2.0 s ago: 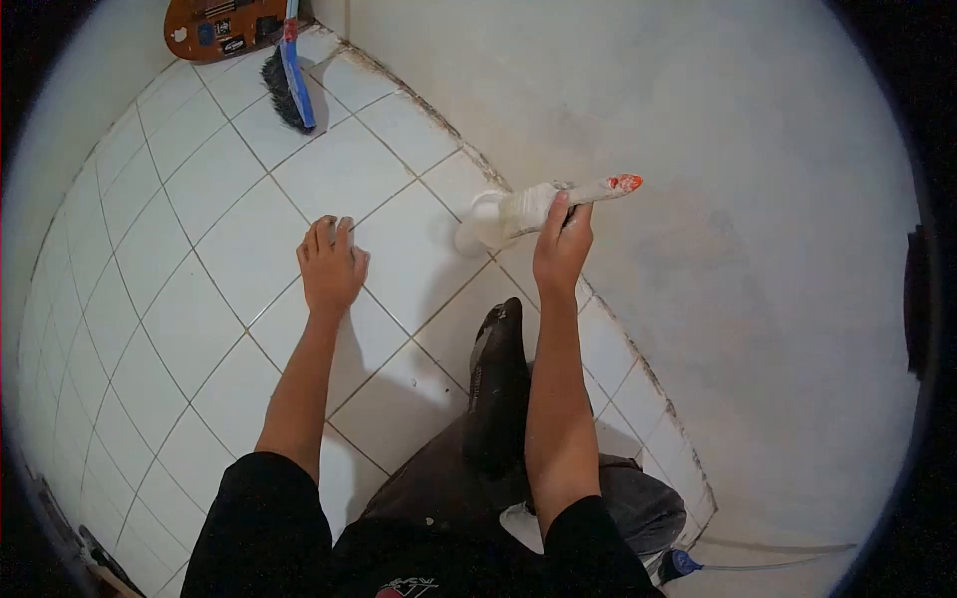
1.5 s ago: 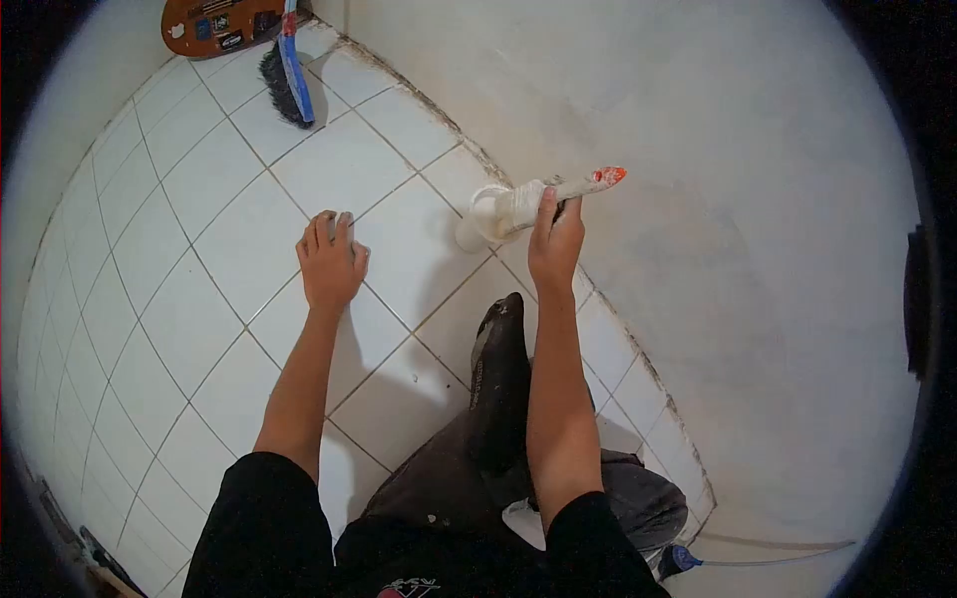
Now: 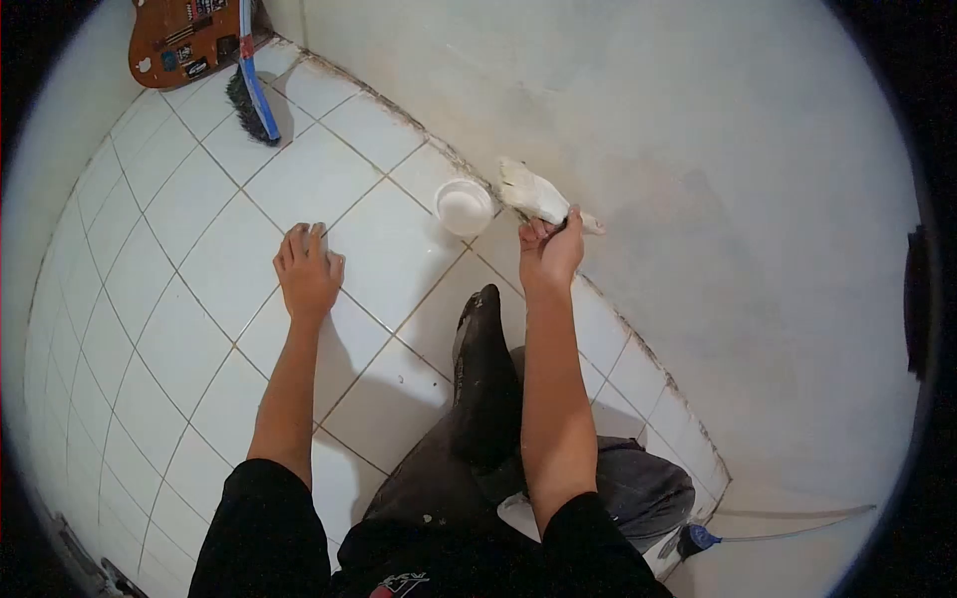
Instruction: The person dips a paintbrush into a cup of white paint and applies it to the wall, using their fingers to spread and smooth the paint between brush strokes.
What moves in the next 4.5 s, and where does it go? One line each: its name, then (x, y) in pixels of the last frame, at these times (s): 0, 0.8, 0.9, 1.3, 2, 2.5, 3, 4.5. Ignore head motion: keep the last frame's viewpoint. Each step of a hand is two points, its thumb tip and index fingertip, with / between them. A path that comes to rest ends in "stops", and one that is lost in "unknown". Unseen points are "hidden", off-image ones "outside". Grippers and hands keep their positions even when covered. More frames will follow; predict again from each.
wide white paintbrush with red-tipped handle: (550, 203) (507, 182) (502, 184) (517, 192) (552, 202) (560, 192) (515, 180) (621, 208)
right hand: (576, 204)/(556, 200) (502, 183)/(504, 189) (497, 184)/(501, 189) (528, 182)/(520, 189) (577, 207)/(559, 212) (586, 205)/(566, 203) (513, 206)/(507, 181) (617, 224)/(618, 219)

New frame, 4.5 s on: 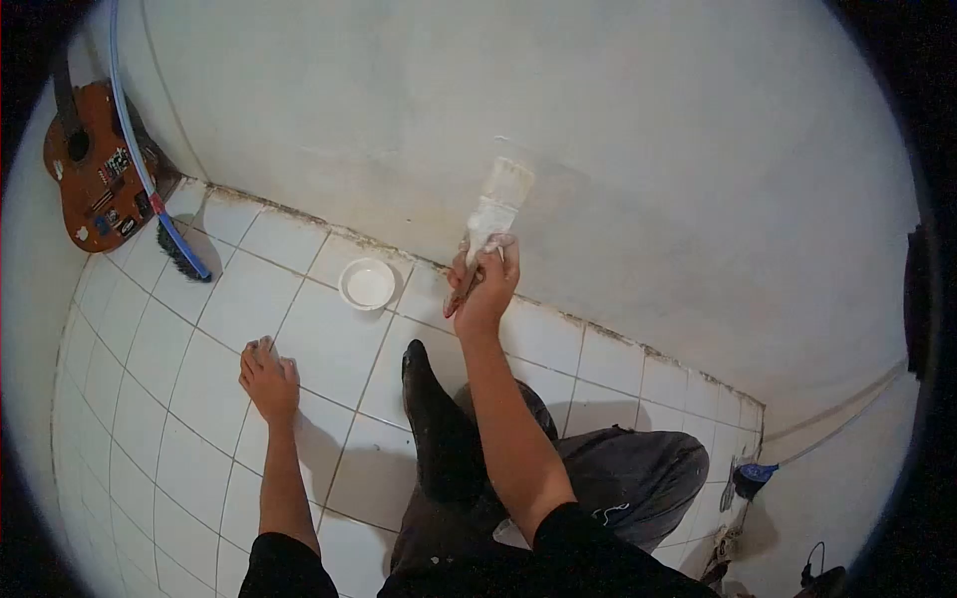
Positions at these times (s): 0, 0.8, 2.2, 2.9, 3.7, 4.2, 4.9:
wide white paintbrush with red-tipped handle: (484, 229) (555, 234) (572, 229) (493, 212) (497, 215) (456, 238) (467, 252)
right hand: (487, 244)/(487, 239) (562, 259)/(542, 261) (568, 247)/(571, 238) (489, 222)/(486, 217) (499, 222)/(497, 226) (461, 241)/(457, 246) (467, 252)/(464, 260)

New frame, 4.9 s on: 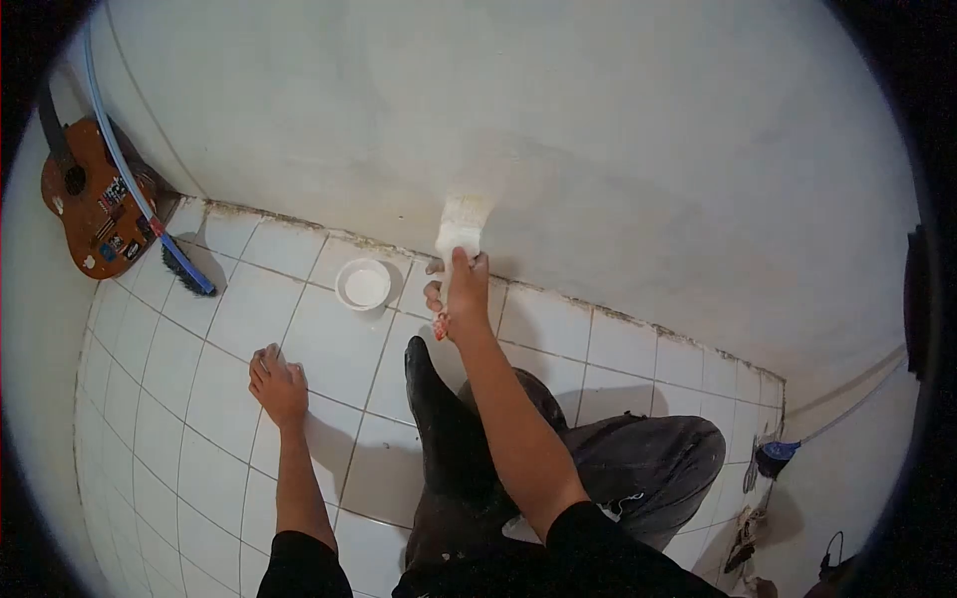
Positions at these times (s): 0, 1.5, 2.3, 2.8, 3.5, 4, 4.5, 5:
wide white paintbrush with red-tipped handle: (458, 244) (486, 214) (480, 247) (481, 242) (464, 257) (550, 302) (607, 322) (575, 297)
left hand: (291, 368)/(271, 344) (291, 367)/(271, 345) (291, 367)/(271, 346) (290, 368)/(271, 346) (292, 368)/(273, 347) (420, 378)/(422, 362) (590, 366)/(585, 339) (562, 341)/(571, 319)
right hand: (458, 244)/(456, 253) (473, 236)/(493, 216) (465, 241)/(472, 231) (506, 239)/(491, 233) (481, 246)/(468, 225) (533, 364)/(548, 306) (636, 361)/(647, 324) (657, 349)/(684, 293)

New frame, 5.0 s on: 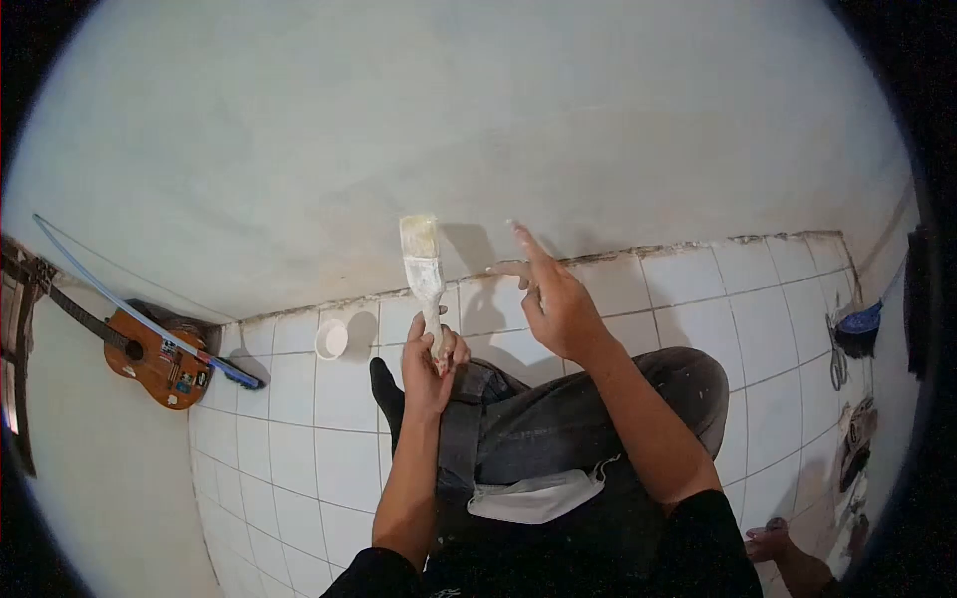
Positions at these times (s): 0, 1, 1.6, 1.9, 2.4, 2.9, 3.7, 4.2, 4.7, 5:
wide white paintbrush with red-tipped handle: (428, 287) (446, 289) (436, 289) (430, 289) (442, 288) (441, 292) (439, 289) (451, 290) stops
left hand: (428, 329)/(440, 305) (442, 324)/(453, 319) (439, 320)/(444, 314) (428, 321)/(440, 314) (440, 319)/(450, 313) (428, 320)/(450, 331) (431, 322)/(436, 315) (433, 322)/(451, 320) (437, 322)/(450, 321) (448, 327)/(438, 317)
right hand: (533, 296)/(516, 228) (507, 324)/(505, 320) (503, 326)/(506, 320) (503, 326)/(508, 320) (504, 327)/(502, 322) (494, 338)/(496, 329) (495, 328)/(476, 286) (494, 325)/(457, 274) (502, 316)/(490, 253) (487, 337)/(474, 300)

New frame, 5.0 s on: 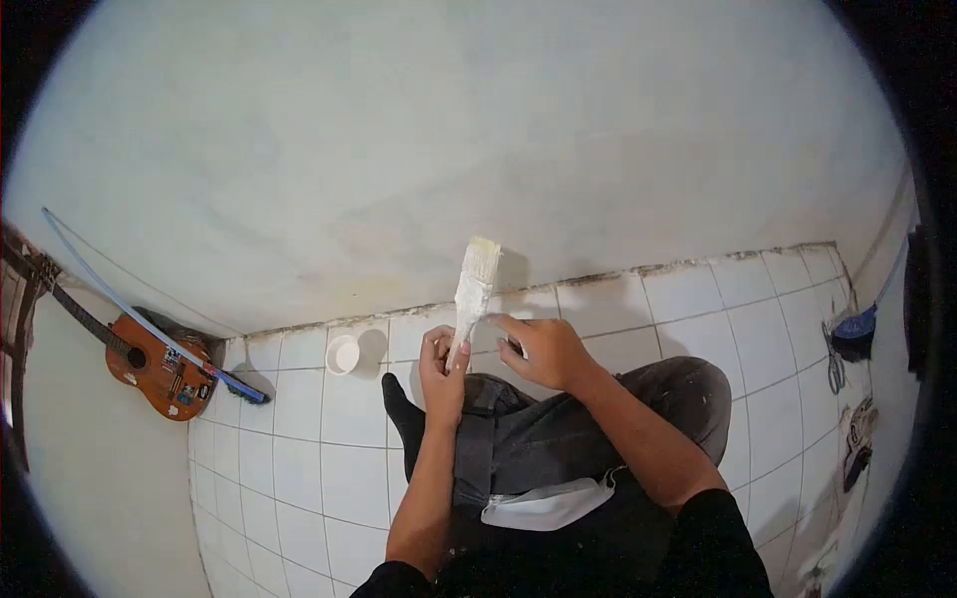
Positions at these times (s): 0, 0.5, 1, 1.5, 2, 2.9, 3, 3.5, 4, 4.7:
wide white paintbrush with red-tipped handle: (471, 302) (467, 300) (483, 307) (486, 307) (482, 307) (481, 306) (479, 307) (473, 303) (476, 304) (540, 276)
right hand: (502, 351)/(490, 315) (532, 295)/(537, 276) (539, 283)/(547, 273) (541, 278)/(549, 270) (545, 279)/(554, 266) (550, 274)/(556, 266) (551, 275)/(559, 271) (490, 353)/(490, 327) (493, 351)/(494, 332) (531, 292)/(528, 300)

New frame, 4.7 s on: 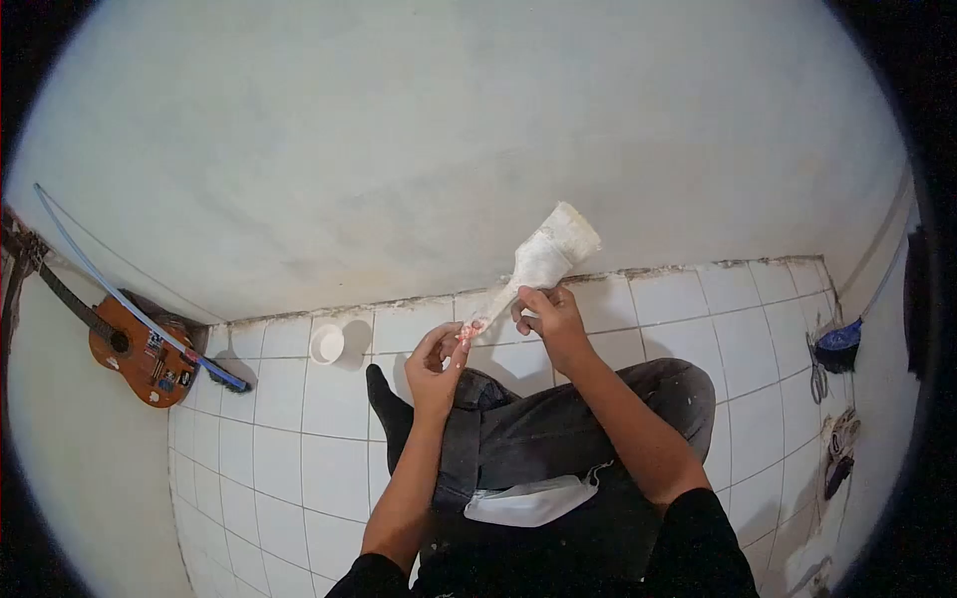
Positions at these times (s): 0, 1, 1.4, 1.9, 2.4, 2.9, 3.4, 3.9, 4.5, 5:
wide white paintbrush with red-tipped handle: (531, 272) (522, 282) (529, 284) (539, 303) (549, 303) (537, 313) (520, 328) (537, 314) (435, 319) (309, 304)
left hand: (466, 343)/(456, 323) (460, 357)/(449, 330) (472, 360)/(459, 335) (472, 360)/(457, 331) (417, 333)/(448, 312) (447, 343)/(463, 314) (458, 338)/(457, 326) (416, 324)/(444, 313) (326, 415)/(319, 407) (351, 427)/(333, 411)
right hand: (521, 288)/(518, 295) (503, 300)/(494, 317) (496, 307)/(491, 312) (497, 309)/(490, 313) (508, 305)/(497, 302) (501, 314)/(486, 309) (484, 345)/(467, 334) (509, 331)/(477, 328) (449, 341)/(435, 281) (307, 304)/(309, 294)

